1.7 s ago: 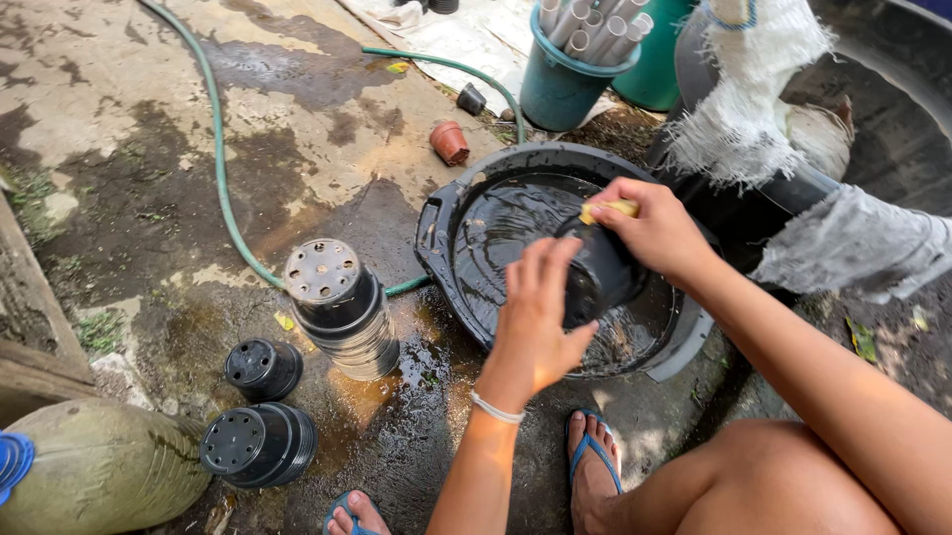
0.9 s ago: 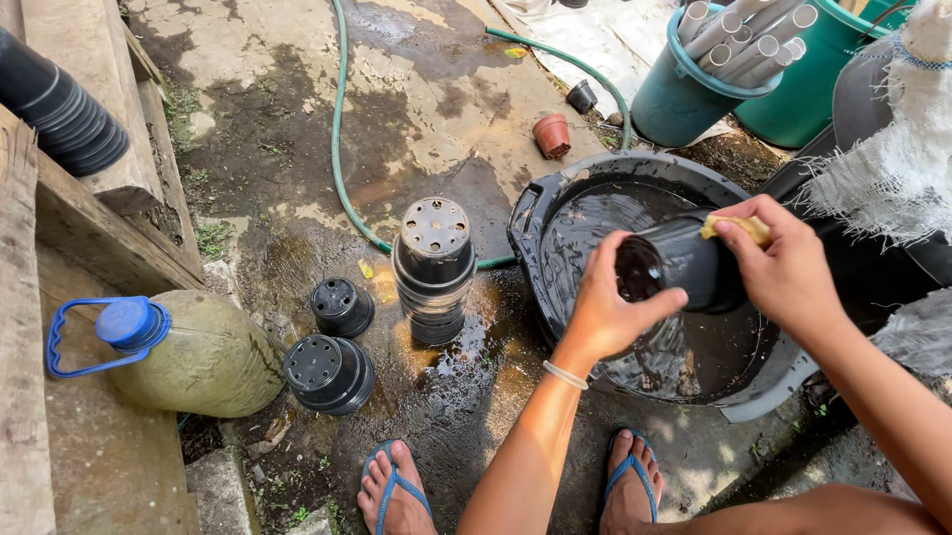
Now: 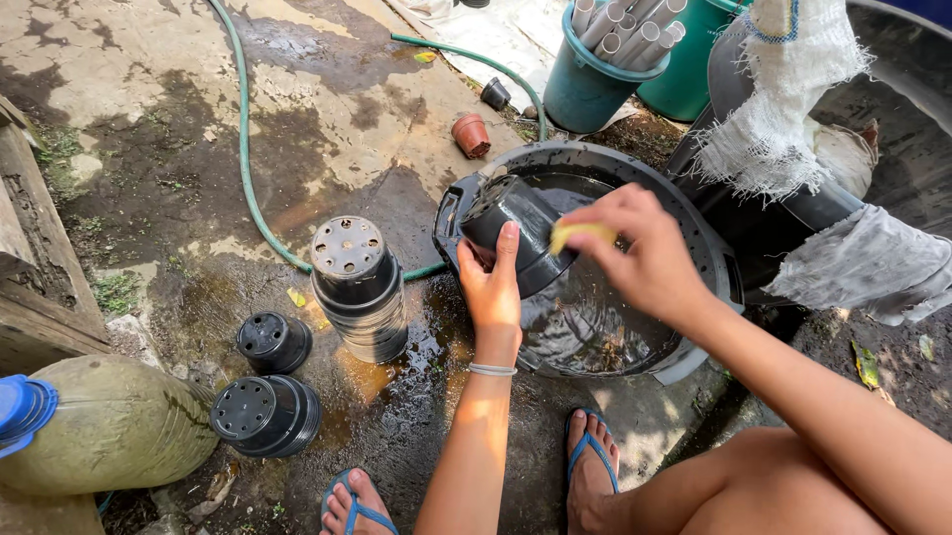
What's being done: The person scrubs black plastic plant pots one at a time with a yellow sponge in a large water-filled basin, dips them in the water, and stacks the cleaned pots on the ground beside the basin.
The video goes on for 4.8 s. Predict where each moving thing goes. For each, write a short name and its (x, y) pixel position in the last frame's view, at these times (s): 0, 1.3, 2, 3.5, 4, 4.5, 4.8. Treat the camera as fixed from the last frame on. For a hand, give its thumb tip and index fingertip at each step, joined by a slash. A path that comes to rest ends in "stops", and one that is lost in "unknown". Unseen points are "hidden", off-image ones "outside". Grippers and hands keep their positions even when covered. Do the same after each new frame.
yellow sponge: (580, 235) (543, 241) (554, 238) hidden (599, 208) (538, 252) (566, 230)
black plastic plant pot: (518, 235) (525, 246) (527, 267) (552, 250) (583, 268) (543, 250) (556, 254)
left hand: (509, 225)/(496, 219) (516, 248)/(480, 231) (554, 260)/(474, 212) (486, 250)/(528, 222) (602, 298)/(545, 232) (570, 279)/(515, 213) (574, 288)/(524, 218)
right hand: (576, 246)/(573, 226) (555, 251)/(560, 238) (559, 246)/(554, 233) (595, 220)/(602, 205) (609, 216)/(613, 207) (558, 271)/(552, 259) (582, 245)/(570, 230)

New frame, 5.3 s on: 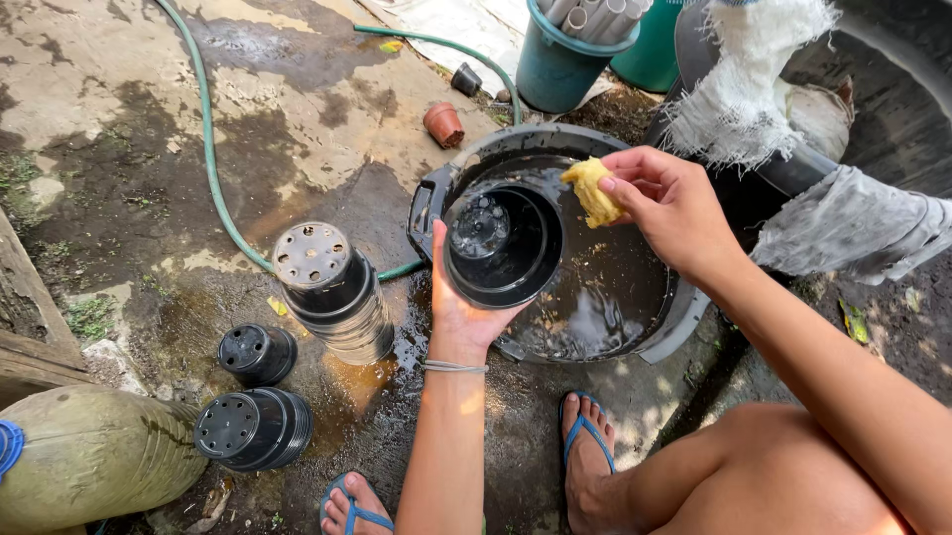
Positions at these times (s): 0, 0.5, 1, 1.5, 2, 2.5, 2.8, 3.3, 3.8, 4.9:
yellow sponge: (592, 192) (516, 215) (519, 265) (522, 307) (571, 326) hidden hidden hidden hidden hidden
black plastic plant pot: (501, 242) (530, 250) (529, 246) (509, 246) (480, 266) (455, 279) (455, 272) (483, 208) (511, 220) (552, 266)
left hand: (431, 223)/(501, 206) (464, 224)/(524, 204) (474, 227)/(516, 216) (475, 236)/(505, 242) (486, 271)/(436, 256) (443, 264)/(432, 281) (454, 265)/(389, 268) (466, 193)/(452, 212) (463, 202)/(476, 228) (553, 259)/(492, 281)
right hand: (602, 179)/(592, 168) (533, 235)/(546, 234) (553, 280)/(546, 266) (522, 291)/(520, 299) (580, 327)/(572, 319) (545, 365)/(537, 352) (541, 377)/(540, 368) (542, 350)/(543, 352) (547, 331)/(551, 340) (542, 360)/(555, 364)

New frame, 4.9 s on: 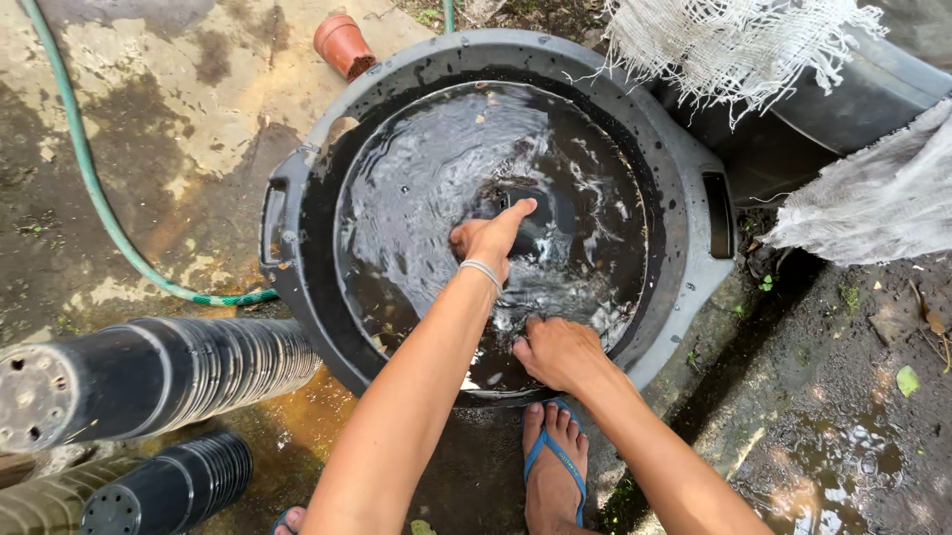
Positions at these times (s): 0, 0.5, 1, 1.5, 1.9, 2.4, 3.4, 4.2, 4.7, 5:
yellow sponge: hidden hidden (531, 266) (544, 245) (567, 238) (589, 230) hidden hidden (528, 283) (525, 295)
black plastic plant pot: (524, 223) (449, 220) (434, 296) (410, 327) (182, 477) (9, 434) (125, 522) stops
left hand: (531, 206)/(467, 239) (490, 234)/(421, 174) (457, 304)/(459, 230) (443, 335)/(418, 250) (315, 408)/(174, 351) (45, 398)/outside (522, 314)/(516, 295) (438, 371)/(433, 348) (496, 298)/(475, 276) (487, 247)/(476, 224)
right hand: (522, 341)/(542, 338) (538, 306)/(544, 299) (488, 281)/(504, 245) (525, 239)/(534, 237) (538, 255)/(568, 261) (574, 239)/(594, 231) (570, 234)/(575, 229) (541, 282)/(545, 264) (521, 291)/(518, 277) (558, 222)/(559, 198)

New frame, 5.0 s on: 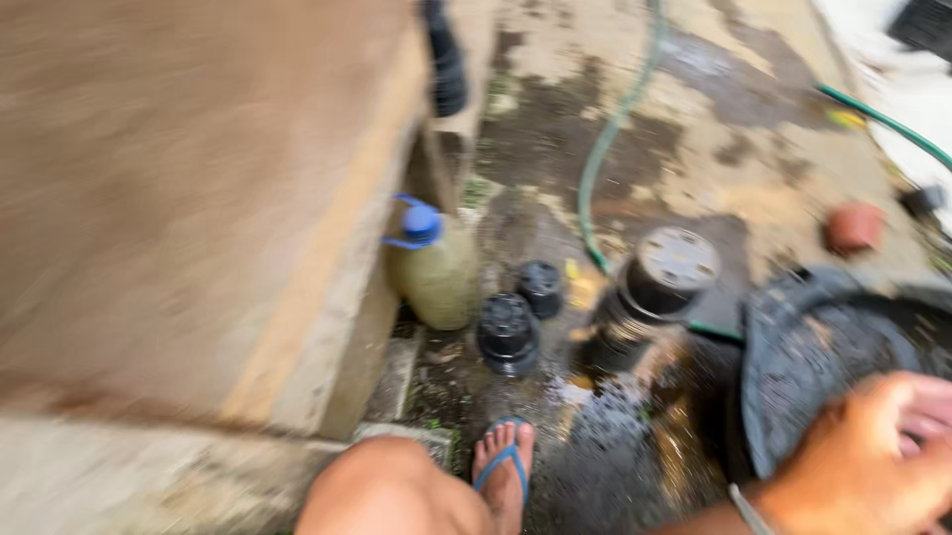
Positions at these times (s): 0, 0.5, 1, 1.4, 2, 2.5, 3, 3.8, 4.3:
yellow sponge: (812, 495) (793, 502) (774, 510) (700, 463) (676, 446) hidden hidden hidden hidden
left hand: (949, 450)/(931, 424) (917, 463)/(857, 415) (787, 524)/(784, 500) (718, 475)/(717, 454) (692, 462)/(687, 436) (852, 225)/(852, 194) unknown
right hand: (850, 475)/(866, 461) (802, 396)/(823, 375) outside outside unknown

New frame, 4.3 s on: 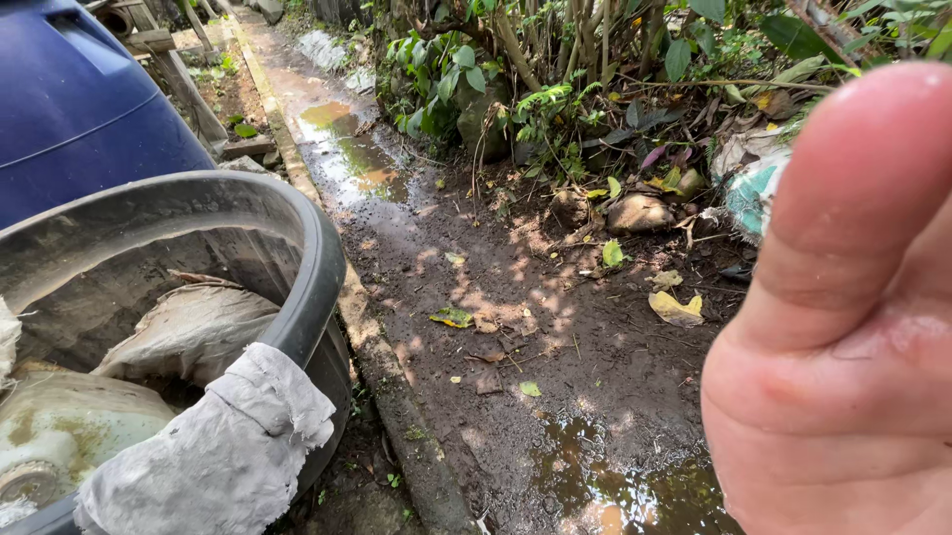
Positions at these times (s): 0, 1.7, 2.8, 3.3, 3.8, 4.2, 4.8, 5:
left hand: (842, 266)/(825, 235) outside unknown

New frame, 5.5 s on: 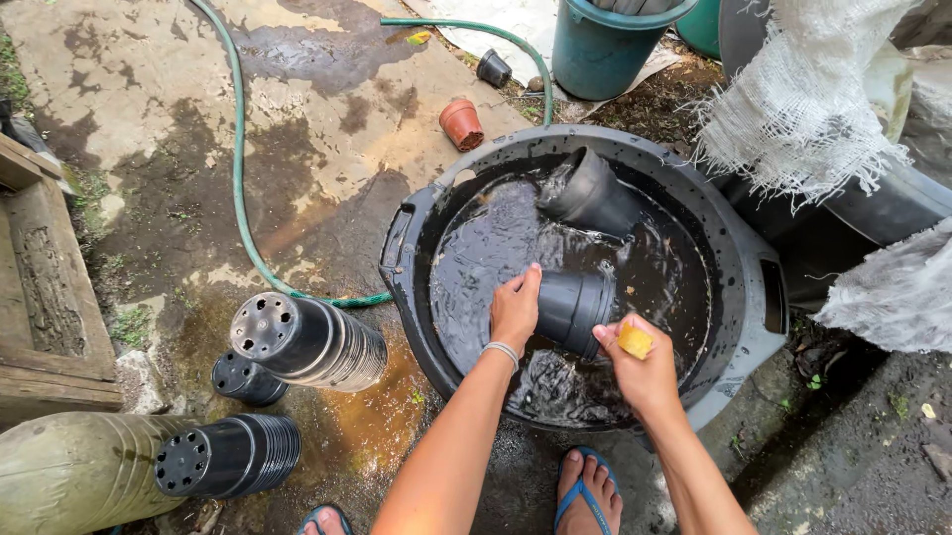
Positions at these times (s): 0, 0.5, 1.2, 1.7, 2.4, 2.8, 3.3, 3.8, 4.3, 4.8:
yellow sponge: (635, 340) (649, 356) (602, 351) (661, 363) (575, 321) (591, 332) (618, 351) (610, 334) (531, 373) (572, 305)
black plastic plant pot: (562, 308) (585, 315) (554, 309) (476, 281) (509, 304) (526, 313) (557, 318) (478, 273) (482, 292) (512, 276)
black plastic plant pot: hidden hidden hidden hidden hidden hidden hidden (538, 354) (545, 301) (545, 301)
left hand: (536, 266)/(534, 286) (571, 266)/(565, 283) (551, 270)/(531, 292) (462, 245)/(465, 263) (505, 265)/(501, 275) (533, 272)/(509, 286) (574, 287)/(545, 305) (475, 236)/(457, 255) (516, 277)/(455, 271) (535, 259)/(496, 236)
right hand: (597, 329)/(613, 345) (611, 338)/(621, 358) (570, 337)/(575, 350) (642, 345)/(657, 358) (545, 322)/(551, 322) (554, 332)/(561, 336) (579, 342)/(588, 349) (581, 327)/(584, 330) (526, 376)/(543, 361) (566, 306)/(585, 303)

